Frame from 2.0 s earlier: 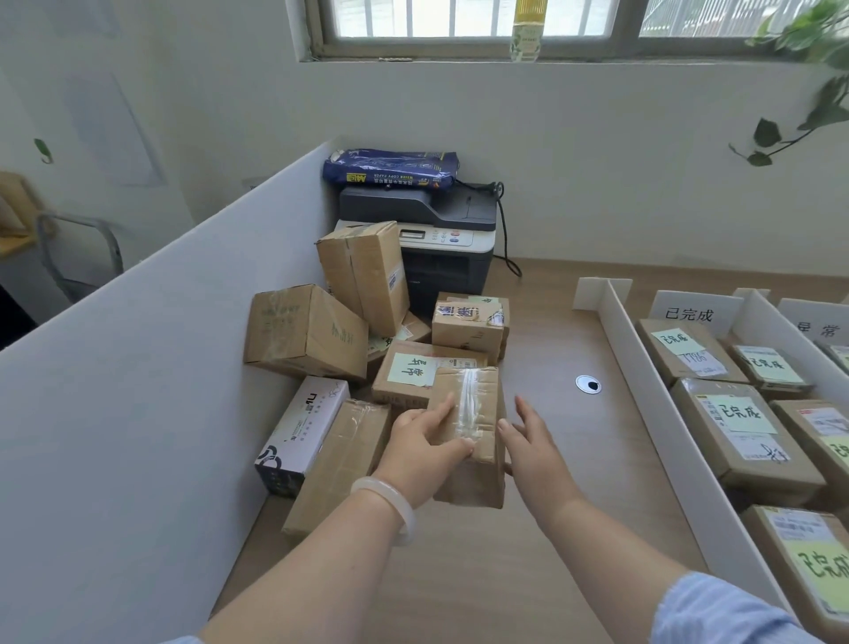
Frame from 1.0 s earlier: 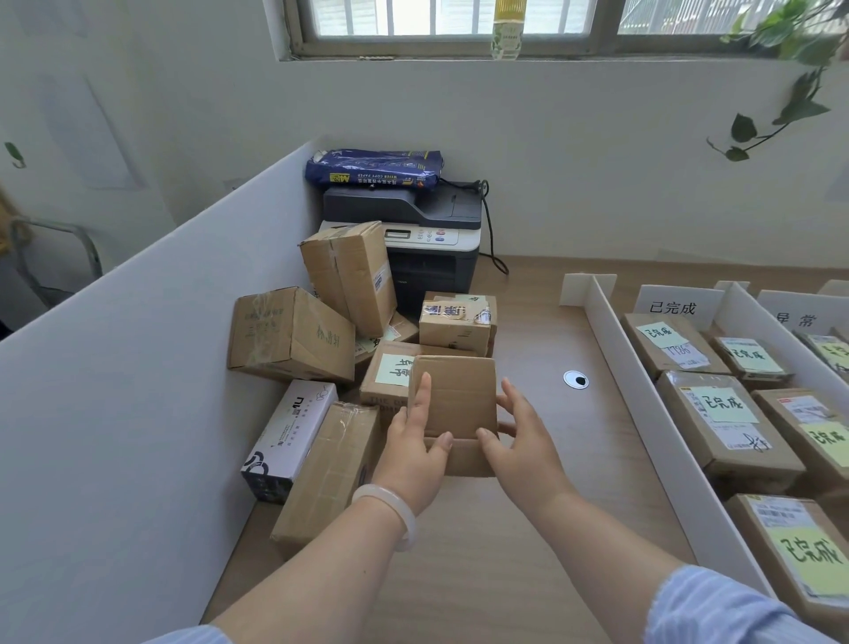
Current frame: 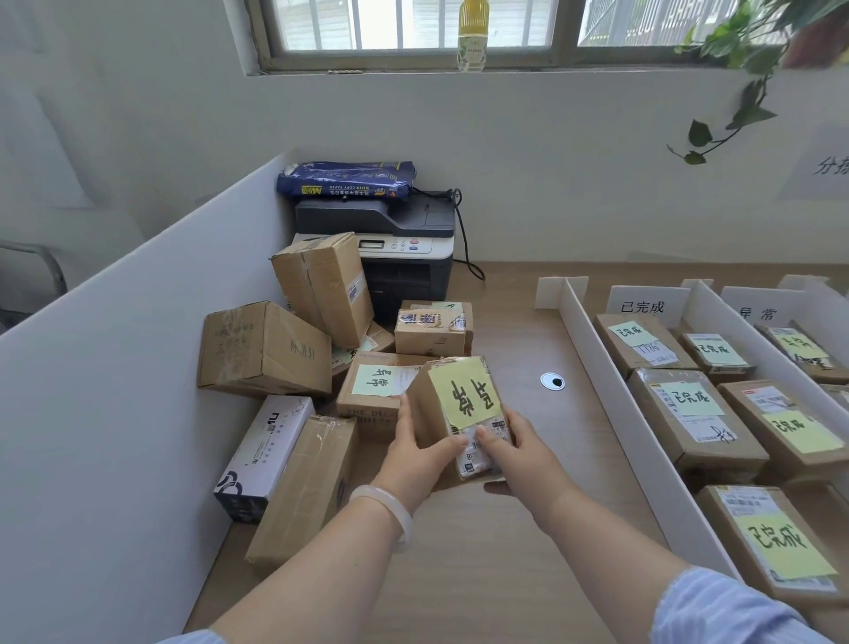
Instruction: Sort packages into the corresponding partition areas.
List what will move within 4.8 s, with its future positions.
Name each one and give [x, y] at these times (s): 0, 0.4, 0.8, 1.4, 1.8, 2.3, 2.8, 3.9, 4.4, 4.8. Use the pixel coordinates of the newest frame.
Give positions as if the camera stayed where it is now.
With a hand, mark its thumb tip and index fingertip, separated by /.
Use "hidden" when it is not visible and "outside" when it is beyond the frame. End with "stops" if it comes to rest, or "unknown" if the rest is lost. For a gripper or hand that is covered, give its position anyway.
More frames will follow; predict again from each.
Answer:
small cardboard box with yellow 异常 note: [459, 417] [476, 444] [485, 433] [509, 444] [563, 434] [661, 465] [788, 495] outside outside outside
left hand: [473, 436]/[406, 388] [454, 417]/[428, 397] [460, 427]/[428, 415] [485, 456]/[463, 431] [539, 457]/[519, 434] [661, 512]/[601, 415] [749, 498]/[695, 429] outside outside outside
right hand: [477, 431]/[484, 404] [489, 453]/[488, 409] [507, 426]/[538, 383] [528, 412]/[553, 378] [567, 415]/[626, 373] [647, 441]/[686, 385] [753, 462]/[778, 403] outside outside outside

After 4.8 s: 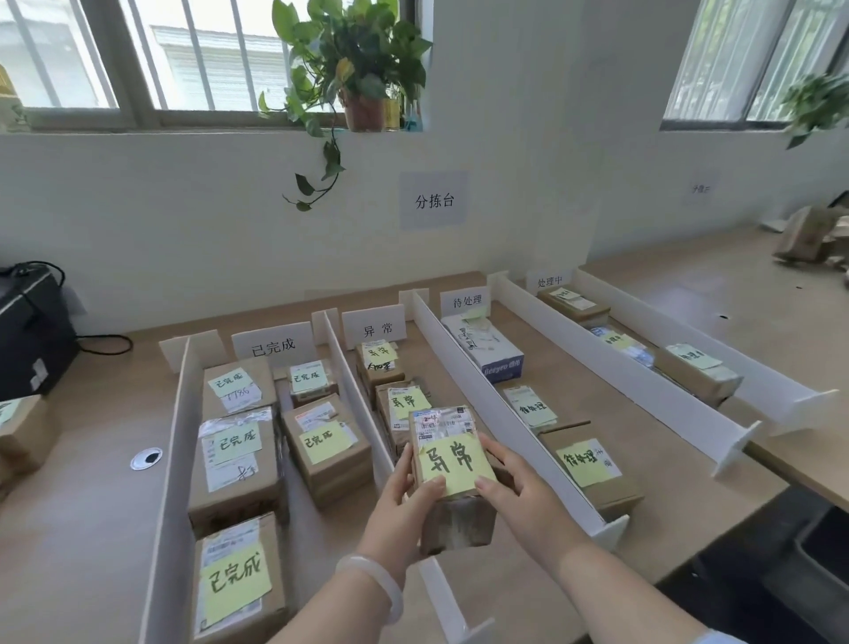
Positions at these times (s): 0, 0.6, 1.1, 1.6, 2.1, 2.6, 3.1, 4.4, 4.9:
small cardboard box with yellow 异常 note: [451, 473] [464, 452] [456, 491] [453, 492] [441, 482] [446, 474] [432, 473] stops
left hand: [444, 478]/[416, 442] [458, 453]/[431, 428] [453, 486]/[426, 466] [483, 506]/[419, 476] [477, 494]/[419, 468] [470, 479]/[413, 445] [297, 571]/[233, 500] outside outside
right hand: [477, 474]/[477, 430] [490, 431]/[488, 400] [486, 459]/[476, 432] [483, 463]/[472, 438] [486, 465]/[473, 439] [474, 461]/[455, 426] [326, 560]/[283, 472] outside outside

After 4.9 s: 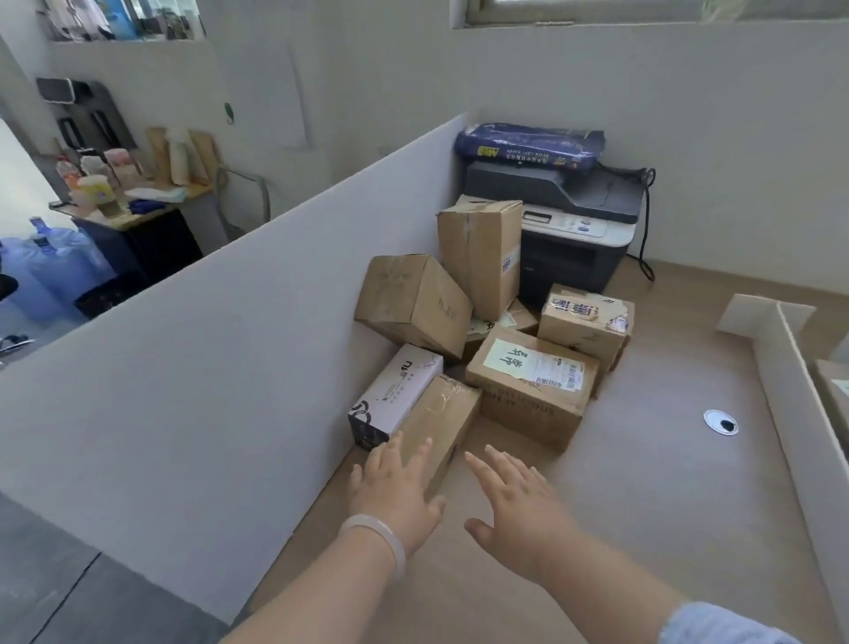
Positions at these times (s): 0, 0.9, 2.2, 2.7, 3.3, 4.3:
long cardboard box with 待处理 note and 7786 label: [432, 425] [479, 456] [562, 457] [588, 471] [761, 556] hidden
left hand: [443, 489]/[427, 428] [466, 478]/[465, 421] [563, 473]/[539, 413] [603, 485]/[552, 422] [744, 565]/[723, 484] unknown
right hand: [463, 509]/[466, 442] [481, 481]/[493, 450] [570, 489]/[600, 447] [646, 478]/[660, 447] outside unknown

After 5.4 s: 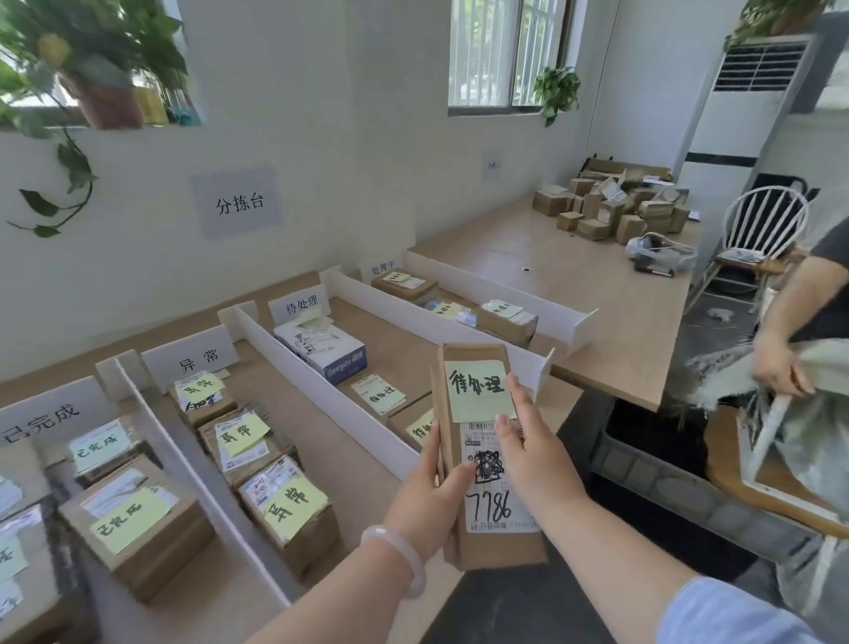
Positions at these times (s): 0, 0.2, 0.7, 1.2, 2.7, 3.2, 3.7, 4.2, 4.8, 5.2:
long cardboard box with 待处理 note and 7786 label: [487, 454] [554, 421] [583, 378] [536, 321] [452, 267] [414, 305] [406, 313] [371, 315] [372, 320] [392, 288]
left hand: [471, 456]/[442, 412] [543, 423]/[505, 390] [576, 371]/[540, 351] [534, 311]/[510, 300] [447, 267]/[418, 267] [413, 300]/[382, 304] [398, 308]/[374, 314] [369, 314]/[346, 315] [380, 317]/[347, 313] [368, 299]/[340, 266]
right hand: [500, 409]/[510, 369] [569, 377]/[573, 340] [594, 337]/[596, 310] [541, 288]/[541, 269] [448, 245]/[441, 230] [409, 280]/[401, 265] [398, 288]/[391, 276] [367, 297]/[361, 288] [366, 305]/[361, 291] [383, 288]/[359, 253]

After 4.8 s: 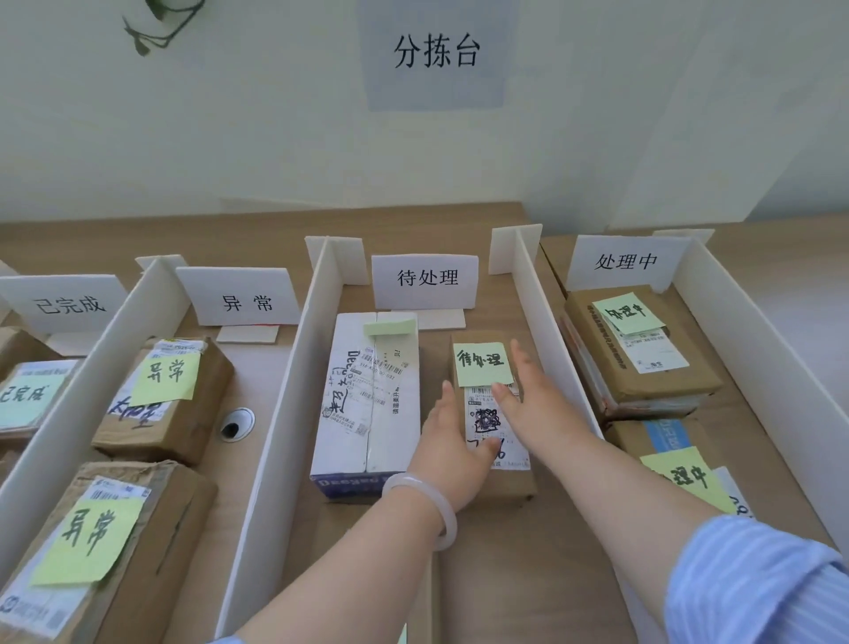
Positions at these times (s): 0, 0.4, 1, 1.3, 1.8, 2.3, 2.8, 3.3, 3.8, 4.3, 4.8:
left hand: [494, 435]/[444, 376] [379, 509]/[352, 360] unknown
right hand: [492, 380]/[511, 335] [448, 506]/[455, 331] unknown

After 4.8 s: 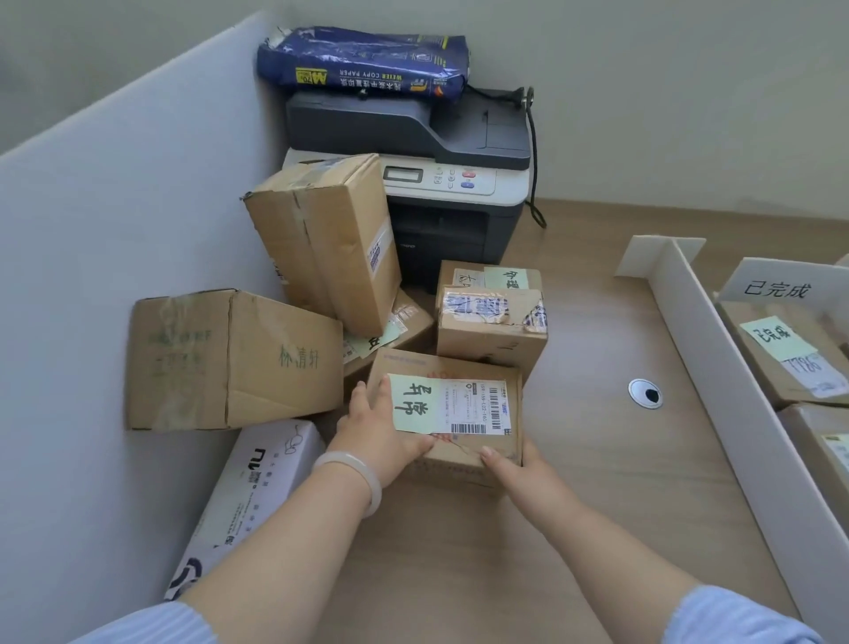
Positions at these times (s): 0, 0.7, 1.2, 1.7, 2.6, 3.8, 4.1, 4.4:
wide cardboard box with green 异常 note: [447, 416] [514, 506] [558, 475] [595, 478] [716, 562] outside hidden hidden
left hand: [430, 432]/[379, 371] [452, 470]/[391, 403] [486, 488]/[464, 454] [532, 503]/[506, 474] [685, 624]/[677, 500] unknown
right hand: [482, 450]/[496, 429] [610, 539]/[597, 487] [664, 487]/[741, 413] [653, 484]/[801, 400] [786, 559]/[818, 477] unknown

